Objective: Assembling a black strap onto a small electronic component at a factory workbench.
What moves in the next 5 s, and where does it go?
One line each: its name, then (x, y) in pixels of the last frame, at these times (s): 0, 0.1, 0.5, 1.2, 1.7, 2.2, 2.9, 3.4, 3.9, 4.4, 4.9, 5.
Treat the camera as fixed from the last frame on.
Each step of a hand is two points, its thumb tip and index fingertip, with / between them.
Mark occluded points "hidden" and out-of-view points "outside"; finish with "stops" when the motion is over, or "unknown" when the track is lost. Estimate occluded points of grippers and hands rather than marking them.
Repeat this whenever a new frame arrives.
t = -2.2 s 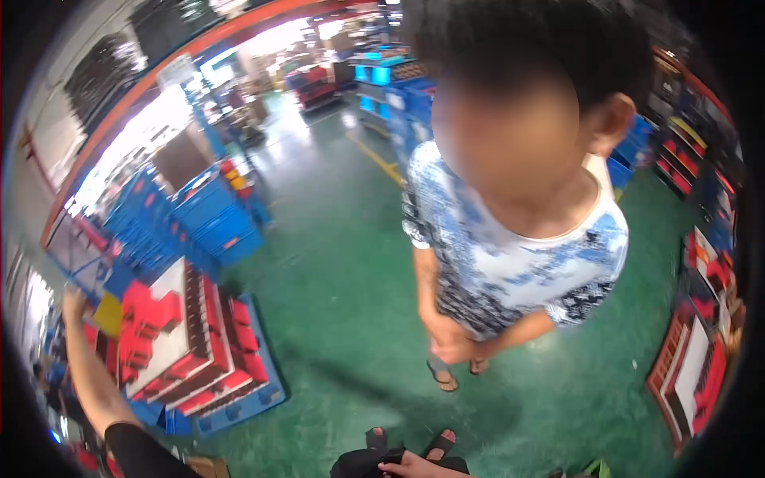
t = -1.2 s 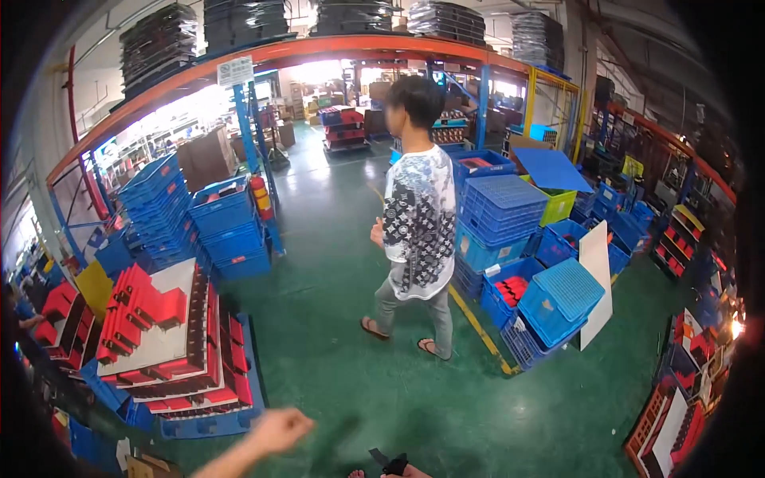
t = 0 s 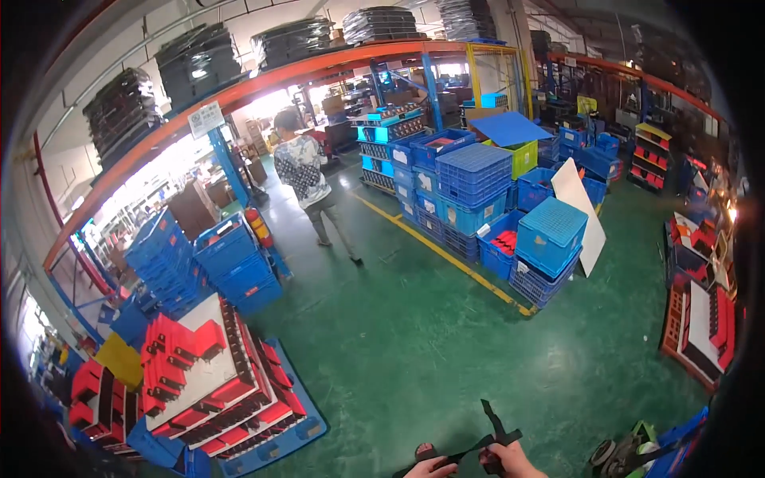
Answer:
black strap with buckle: (488, 440) (484, 455) outside hidden hidden hidden hidden hidden hidden hidden hidden hidden
left hand: (456, 461)/(455, 467) (449, 472)/outside outside outside unknown
right hand: (490, 441)/(489, 455) (478, 460)/(476, 472) outside unknown

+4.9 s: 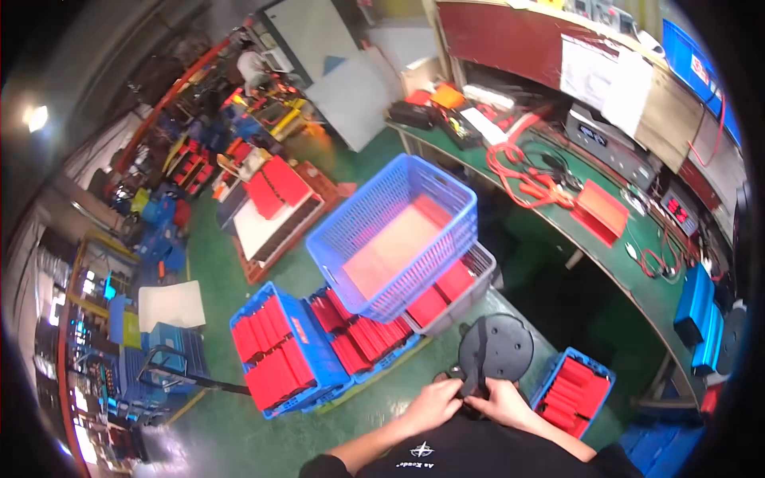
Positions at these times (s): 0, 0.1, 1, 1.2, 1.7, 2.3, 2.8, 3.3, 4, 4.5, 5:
black strap with buckle: (471, 385) (470, 386) (457, 401) (460, 402) (475, 386) (446, 389) (490, 429) (493, 430) (522, 388) (533, 355) (486, 360)
left hand: (460, 400)/(460, 387) (466, 403)/(461, 392) (454, 421)/(450, 410) (449, 429)/(446, 417) (464, 400)/(460, 384) (443, 400)/(446, 391) (452, 392)/(467, 386) (464, 426)/(470, 417) (449, 413)/(448, 409) (435, 425)/(435, 421) (453, 386)/(454, 386)
right hand: (470, 399)/(478, 395) (469, 407)/(477, 404) (466, 422)/(466, 412) (465, 427)/(466, 416) (464, 413)/(471, 404) (471, 387)/(466, 390) (474, 428)/(470, 443) (543, 424)/(524, 446) (508, 326)/(499, 346) (529, 341)/(518, 363) (539, 348)/(530, 362)

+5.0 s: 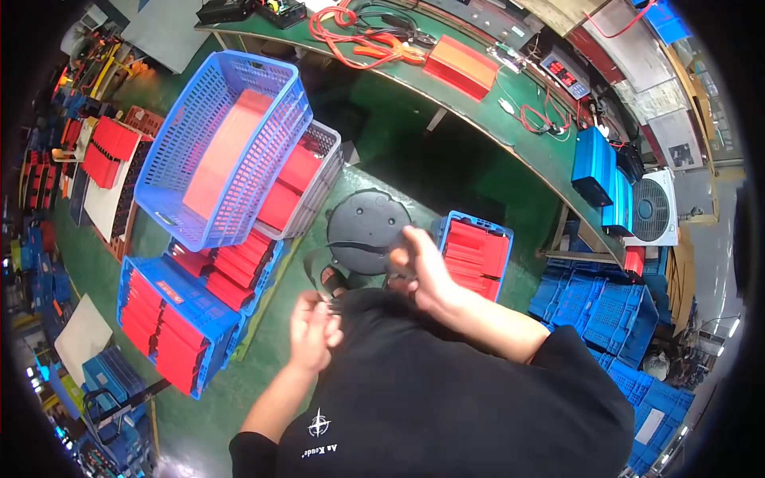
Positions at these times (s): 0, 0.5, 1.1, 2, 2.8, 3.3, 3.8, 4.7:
black strap with buckle: (347, 257) (341, 288) (349, 285) (377, 290) (360, 313) (396, 319) (389, 300) (359, 294)
left hand: (321, 301)/(322, 299) (335, 315)/(333, 311) (346, 313)/(345, 302) (356, 306)/(352, 299) (361, 328)/(352, 317) (390, 345)/(377, 336) (391, 337)/(373, 326) (340, 324)/(329, 311)
right hand: (410, 225)/(403, 244) (350, 275)/(366, 279) (352, 271)/(365, 275) (413, 237)/(433, 246) (359, 258)/(346, 275) (402, 244)/(412, 263) (396, 267)/(386, 270) (455, 274)/(450, 273)

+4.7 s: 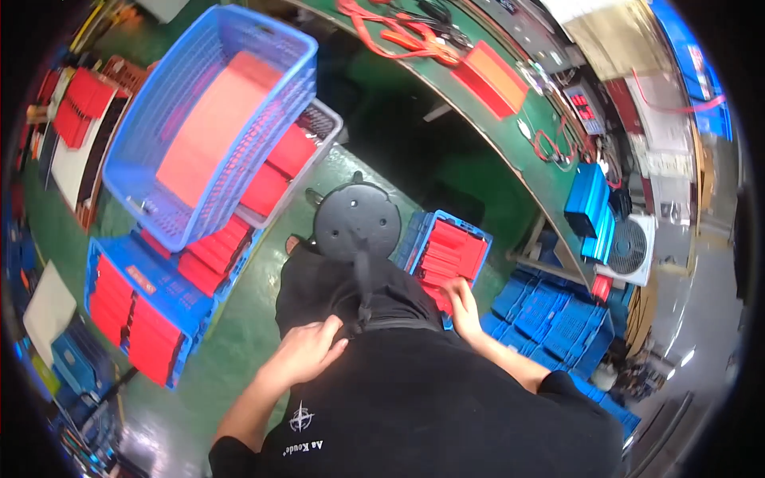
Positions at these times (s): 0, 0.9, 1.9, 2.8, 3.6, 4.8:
black strap with buckle: (363, 313) (354, 316) (367, 329) (340, 349) (345, 275) (318, 277)
left hand: (344, 344)/(333, 329) (347, 342)/(327, 332) (299, 358)/(297, 366) (362, 349)/(350, 345) (346, 296)/(351, 307) (328, 287)/(328, 291)
right hand: (449, 291)/(443, 288) (435, 265)/(421, 269) (427, 296)/(426, 307) (318, 305)/(352, 326) (397, 203)/(390, 205) (426, 196)/(413, 198)

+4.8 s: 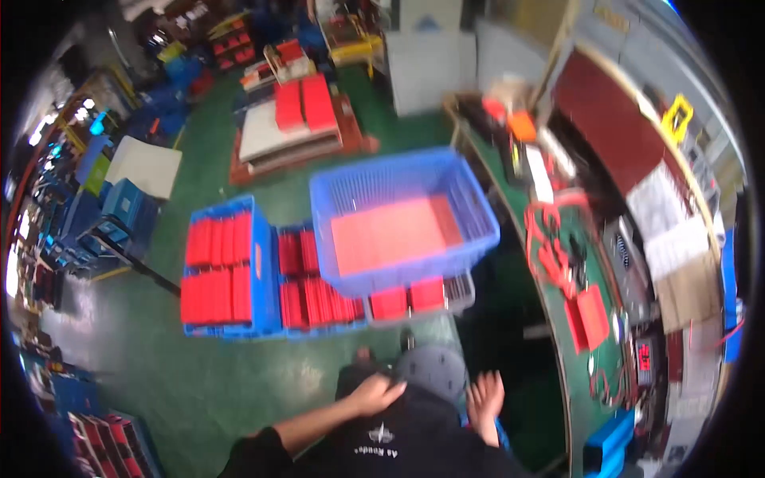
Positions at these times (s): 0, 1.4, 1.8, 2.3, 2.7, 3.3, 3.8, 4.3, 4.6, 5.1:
black strap with buckle: (400, 376) (429, 399) (425, 396) (390, 411) (381, 420) (363, 433) (364, 432) (374, 414) (377, 420) (387, 394)
left hand: (404, 386)/(396, 390) (414, 422)/(401, 415) (405, 417)/(400, 414) (392, 430)/(386, 430) (386, 431)/(381, 434) (356, 449)/(344, 452) (367, 445)/(357, 454) (366, 458)/(360, 448) (368, 455)/(359, 443) (390, 420)/(382, 411)
right hand: (499, 379)/(490, 376) (428, 367)/(448, 383) (438, 364)/(452, 379) (387, 384)/(386, 388) (335, 405)/(334, 405) (419, 376)/(426, 388) (353, 375)/(346, 391) (387, 325)/(388, 349) (374, 389)/(375, 388) (364, 346)/(370, 350)

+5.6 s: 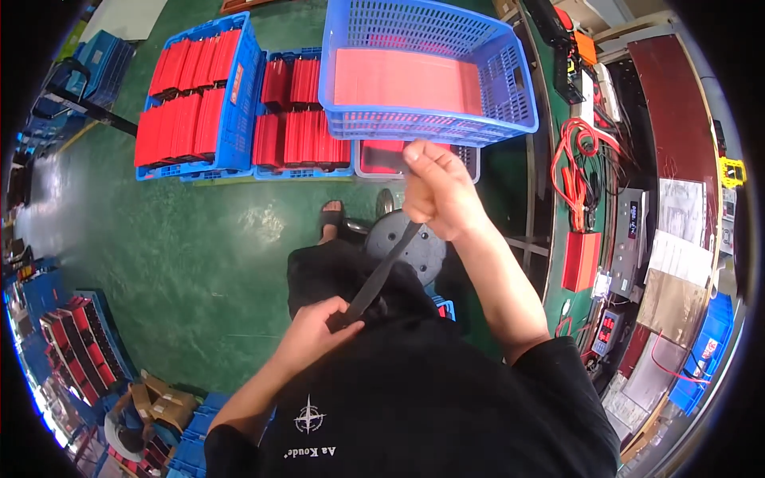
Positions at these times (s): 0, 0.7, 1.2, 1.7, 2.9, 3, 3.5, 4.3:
black strap with buckle: (377, 281) (391, 296) (387, 290) (364, 303) (382, 299) (394, 294) (388, 251) (267, 310)
left hand: (356, 324)/(348, 314) (347, 325)/(353, 315) (352, 317)/(343, 317) (349, 314)/(342, 312) (347, 305)/(362, 302) (368, 303)/(385, 300) (357, 258)/(362, 258) (264, 358)/(264, 349)
right hand: (411, 151)/(413, 164) (436, 261)/(439, 256) (458, 219)/(448, 225) (358, 261)/(352, 288) (416, 253)/(415, 276) (431, 248)/(427, 269) (428, 216)/(423, 233) (259, 263)/(265, 275)

